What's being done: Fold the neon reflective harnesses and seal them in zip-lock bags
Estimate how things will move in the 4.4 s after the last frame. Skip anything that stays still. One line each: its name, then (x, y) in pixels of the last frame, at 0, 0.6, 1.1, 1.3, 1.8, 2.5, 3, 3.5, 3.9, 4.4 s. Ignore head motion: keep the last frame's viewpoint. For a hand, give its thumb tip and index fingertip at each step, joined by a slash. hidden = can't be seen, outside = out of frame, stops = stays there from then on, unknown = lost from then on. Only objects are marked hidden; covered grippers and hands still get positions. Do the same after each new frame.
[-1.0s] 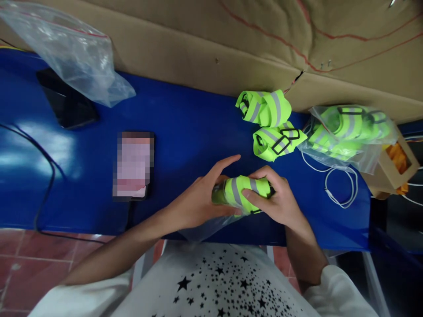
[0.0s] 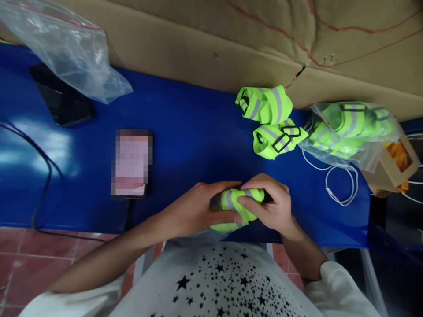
neon reflective harness: (235, 208) (231, 214) (236, 202) (237, 203) (233, 205) (227, 200) (222, 190) (219, 199) (212, 210) (216, 214)
clear zip-lock bag: (213, 225) (212, 229) (213, 224) (213, 222) (213, 218) (209, 216) (210, 207) (209, 214) (209, 216) (215, 209)
left hand: (244, 216)/(244, 185) (233, 221)/(235, 190) (247, 212)/(237, 213) (248, 211)/(240, 208) (242, 202)/(238, 196) (240, 199)/(240, 185) (224, 180)/(224, 163) (230, 213)/(228, 167) (235, 212)/(230, 168) (245, 208)/(241, 160)
right hand: (239, 200)/(244, 192) (233, 215)/(225, 207) (237, 198)/(231, 193) (240, 198)/(235, 193) (241, 198)/(237, 188) (233, 197)/(225, 190) (240, 195)/(239, 169) (237, 188)/(233, 179) (233, 203)/(228, 203) (228, 230)/(226, 204)

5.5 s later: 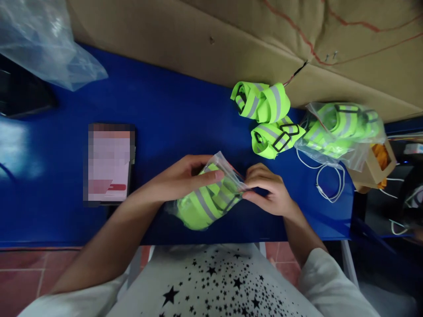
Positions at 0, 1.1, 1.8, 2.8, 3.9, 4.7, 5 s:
neon reflective harness: (207, 199) (210, 188) (211, 187) (214, 198) (220, 208) stops
clear zip-lock bag: (208, 195) (212, 182) (212, 183) (215, 192) (220, 203) (221, 208) (220, 207)
left hand: (228, 173)/(232, 172) (220, 152)/(223, 154) (217, 145)/(223, 153) (227, 157)/(231, 165) (235, 170)/(240, 171) (233, 173)/(235, 178) (230, 168)/(229, 174)
right hand: (241, 196)/(242, 192) (245, 174)/(246, 175) (246, 176)/(247, 177) (245, 180)/(247, 182) (242, 183)/(244, 185) (238, 182)/(240, 182) (236, 183)/(238, 182)

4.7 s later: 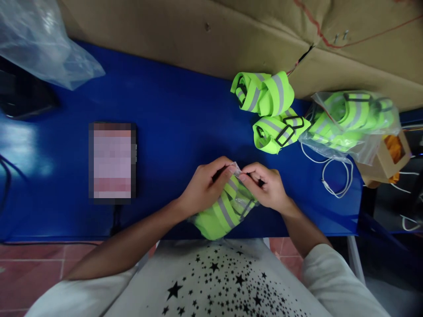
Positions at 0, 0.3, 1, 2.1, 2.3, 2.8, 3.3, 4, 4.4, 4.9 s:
neon reflective harness: (223, 209) (222, 207) (224, 215) outside (393, 103) (411, 149) (314, 184) (411, 149) (345, 118) (337, 118)
clear zip-lock bag: (223, 204) (223, 203) (224, 211) outside (397, 107) (420, 151) (316, 188) (413, 149) (349, 118) (341, 118)
neon reflective harness: (280, 131) (280, 131) (280, 131) (289, 136) (279, 135) (245, 162) (228, 160) (226, 156) (228, 157) (226, 162)
left hand: (234, 169)/(237, 174) (232, 164)/(231, 170) (237, 173)/(236, 175) (277, 160)/(307, 121) (266, 150)/(286, 128) (224, 177)/(248, 159) (226, 170)/(220, 138) (222, 164)/(214, 135) (222, 165)/(215, 135) (224, 178)/(223, 137)
right hand: (240, 178)/(242, 178) (239, 180)/(240, 178) (240, 180)/(239, 179) outside outside (282, 157)/(284, 135) (293, 183)/(321, 159) (347, 156)/(416, 130) (286, 132)/(279, 109) (231, 184)/(244, 145)

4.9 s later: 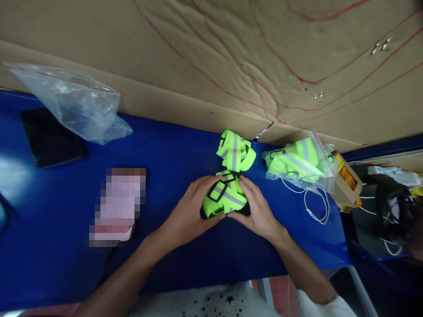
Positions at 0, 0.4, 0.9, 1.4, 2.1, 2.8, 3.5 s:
neon reflective harness: (225, 196) (230, 206) (234, 196) (246, 210) (246, 216) (243, 215) (251, 222)
left hand: (223, 211)/(222, 177) (208, 179)/(228, 191) (221, 205)/(219, 200) (230, 218)/(230, 208) (232, 231)/(238, 219) (223, 221)/(235, 224) (245, 246)/(250, 228)
right hand: (229, 217)/(239, 183) (236, 228)/(251, 186) (240, 217)/(238, 205) (252, 243)/(251, 203) (252, 213)/(246, 205) (247, 222)/(247, 208) (263, 236)/(259, 237)

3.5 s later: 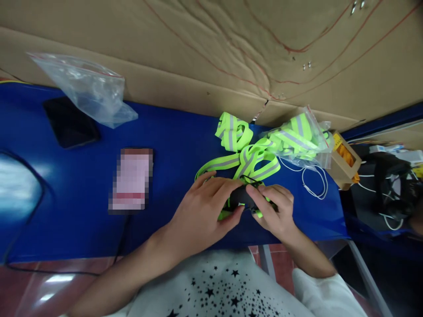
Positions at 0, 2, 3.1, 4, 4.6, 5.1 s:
neon reflective harness: (243, 180) (235, 186) (222, 197) (256, 156) (250, 143) (255, 135)
right hand: (256, 198)/(249, 188) (298, 191)/(306, 170) (238, 207)/(230, 184) (289, 93)/(260, 108) (263, 133)/(250, 126) (259, 139)/(256, 130)

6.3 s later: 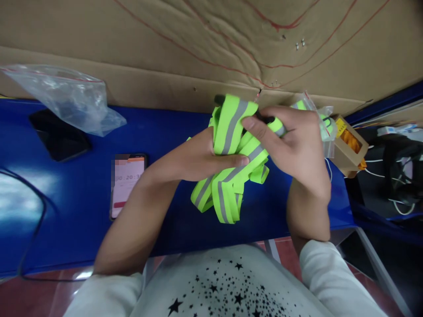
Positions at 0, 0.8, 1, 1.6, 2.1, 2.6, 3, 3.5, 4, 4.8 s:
neon reflective harness: (237, 154) (241, 155) (255, 138) (246, 158) (245, 152) (254, 156) (245, 166) (241, 149) (243, 146) (228, 148)
left hand: (251, 165)/(252, 152) (256, 171)/(255, 164) (258, 180)/(264, 176) (256, 171)/(253, 169) (254, 186)/(261, 179) (258, 184)/(252, 180) (254, 186)/(250, 183) (255, 172)/(262, 166) (237, 173)/(242, 166) (243, 166)/(238, 164)
right hand: (245, 125)/(248, 135) (228, 138)/(239, 132) (243, 124)/(254, 129) (248, 117)/(241, 110) (228, 143)/(225, 117) (256, 115)/(254, 128) (243, 136)/(232, 148) (228, 128)/(238, 114) (234, 125)/(241, 108) (218, 150)/(217, 120)

